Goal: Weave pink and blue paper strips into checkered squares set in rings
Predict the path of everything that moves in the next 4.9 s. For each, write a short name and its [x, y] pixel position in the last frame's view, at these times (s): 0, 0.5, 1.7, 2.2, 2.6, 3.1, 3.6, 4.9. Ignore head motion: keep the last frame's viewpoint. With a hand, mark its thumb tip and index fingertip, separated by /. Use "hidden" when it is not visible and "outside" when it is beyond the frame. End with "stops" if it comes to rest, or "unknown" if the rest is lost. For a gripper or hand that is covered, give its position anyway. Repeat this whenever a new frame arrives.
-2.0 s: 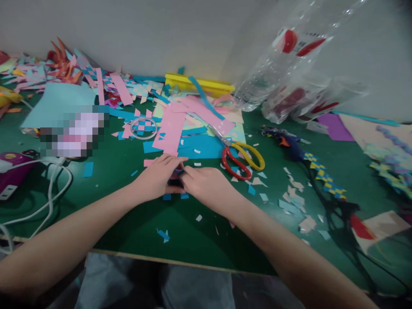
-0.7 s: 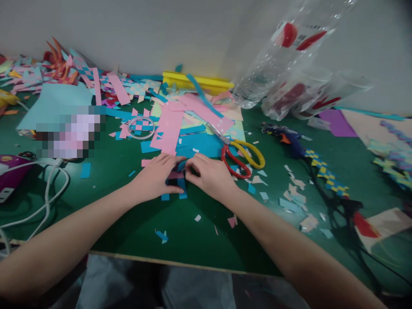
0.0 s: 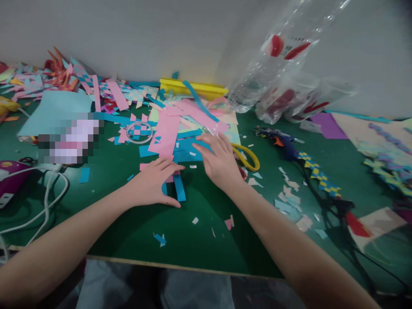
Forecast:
pink and blue woven paper square with loose strip ends: [170, 175] [171, 174] [169, 172] [168, 175] [168, 176] [168, 173] [170, 183] [168, 188]
left hand: [182, 208]/[184, 170] [178, 190]/[180, 190] [169, 181]/[166, 161] [166, 189]/[160, 166] [166, 190]/[165, 165] [167, 175]/[165, 168] [172, 174]/[169, 169] [172, 171]/[172, 171]
right hand: [202, 154]/[194, 153] [200, 160]/[189, 164] [183, 173]/[181, 166] [179, 174]/[176, 162] [176, 178]/[177, 166] [178, 176]/[180, 164] [179, 175]/[179, 179] [176, 177]/[176, 180]

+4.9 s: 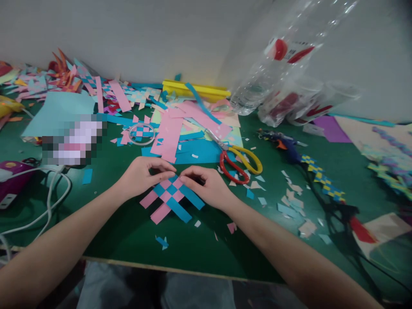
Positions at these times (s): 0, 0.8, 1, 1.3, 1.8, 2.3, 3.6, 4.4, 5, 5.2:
pink and blue woven paper square with loose strip ends: [171, 191] [177, 181] stops
thin white tape ring: [142, 134] [142, 134] [142, 134] [147, 128] [160, 148] [169, 157] [161, 160] [161, 160] [168, 162] [171, 163]
left hand: [175, 173]/[175, 173] [135, 146]/[142, 139] [137, 147]/[140, 146] [145, 144]/[146, 143] [167, 164]/[169, 162] [177, 174]/[176, 170] [172, 170]/[168, 173] [171, 170]/[167, 172] [179, 176]/[175, 178] [179, 175]/[176, 178]
right hand: [179, 179]/[179, 182] [189, 167]/[188, 162] [189, 169]/[187, 164] [188, 175]/[183, 168] [175, 194]/[170, 172] [192, 166]/[191, 162] [183, 181]/[177, 172] [183, 182]/[180, 170] [187, 177]/[182, 178] [187, 178]/[181, 181]

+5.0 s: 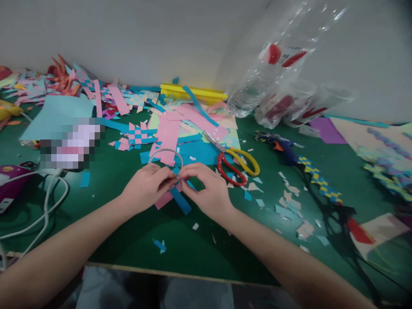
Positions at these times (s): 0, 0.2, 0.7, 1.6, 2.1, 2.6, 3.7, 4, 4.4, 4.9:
thin white tape ring: [165, 166] [168, 167] [165, 164] [167, 164] [165, 164] [164, 166] [173, 163] [172, 168] [174, 172] [133, 130]
left hand: [176, 179]/[173, 181] [177, 178]/[174, 181] [175, 178]/[177, 177] [174, 176]/[180, 166] [173, 176]/[180, 166] [171, 180]/[181, 170] [176, 179]/[180, 181] [173, 179]/[177, 182] [174, 182]/[174, 190] [148, 151]/[150, 140]
right hand: [185, 180]/[180, 181] [185, 181]/[178, 184] [180, 182]/[180, 183] [186, 178]/[194, 186] [182, 177]/[189, 172] [178, 182]/[182, 179] [185, 181]/[181, 184] [182, 180]/[184, 186] [183, 191]/[184, 199] [186, 180]/[184, 184]

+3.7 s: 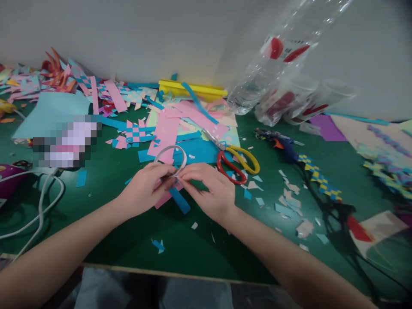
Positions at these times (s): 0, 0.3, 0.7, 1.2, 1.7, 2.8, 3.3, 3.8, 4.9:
thin white tape ring: [171, 161] [169, 166] [171, 171] [129, 128] [134, 134] stops
left hand: [174, 178]/[178, 180] [171, 178]/[176, 181] [172, 181]/[172, 189] [145, 149]/[147, 137] [171, 175]/[180, 172] [177, 182]/[178, 184] [174, 177]/[179, 172] [176, 199]/[182, 192] [171, 184]/[183, 164]
right hand: [184, 180]/[179, 183] [180, 179]/[182, 185] [181, 191]/[182, 199] [184, 179]/[182, 183] [186, 173]/[189, 175] [178, 183]/[176, 179] [190, 167]/[188, 169] [189, 173]/[190, 163] [180, 192]/[180, 194]

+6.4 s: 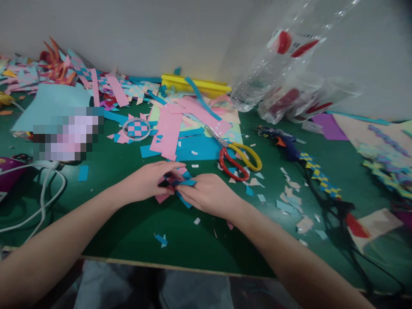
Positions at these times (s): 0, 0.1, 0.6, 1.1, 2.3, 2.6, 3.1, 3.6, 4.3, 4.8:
left hand: [171, 192]/[186, 169] [172, 193]/[186, 169] [182, 196]/[189, 169] [184, 201]/[189, 166] [176, 193]/[187, 170] [177, 190]/[188, 168] [173, 190]/[187, 165] [170, 183]/[186, 167] [166, 188]/[186, 169] [168, 188]/[187, 170]

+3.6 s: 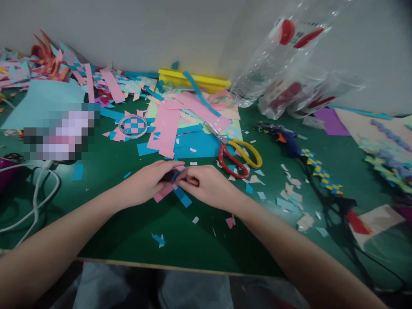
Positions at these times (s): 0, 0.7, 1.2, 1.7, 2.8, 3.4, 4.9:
left hand: [167, 182]/[184, 165] [163, 187]/[184, 167] [166, 186]/[185, 168] [169, 186]/[184, 167] [162, 183]/[183, 168] [163, 184]/[184, 168] [183, 200]/[189, 170]

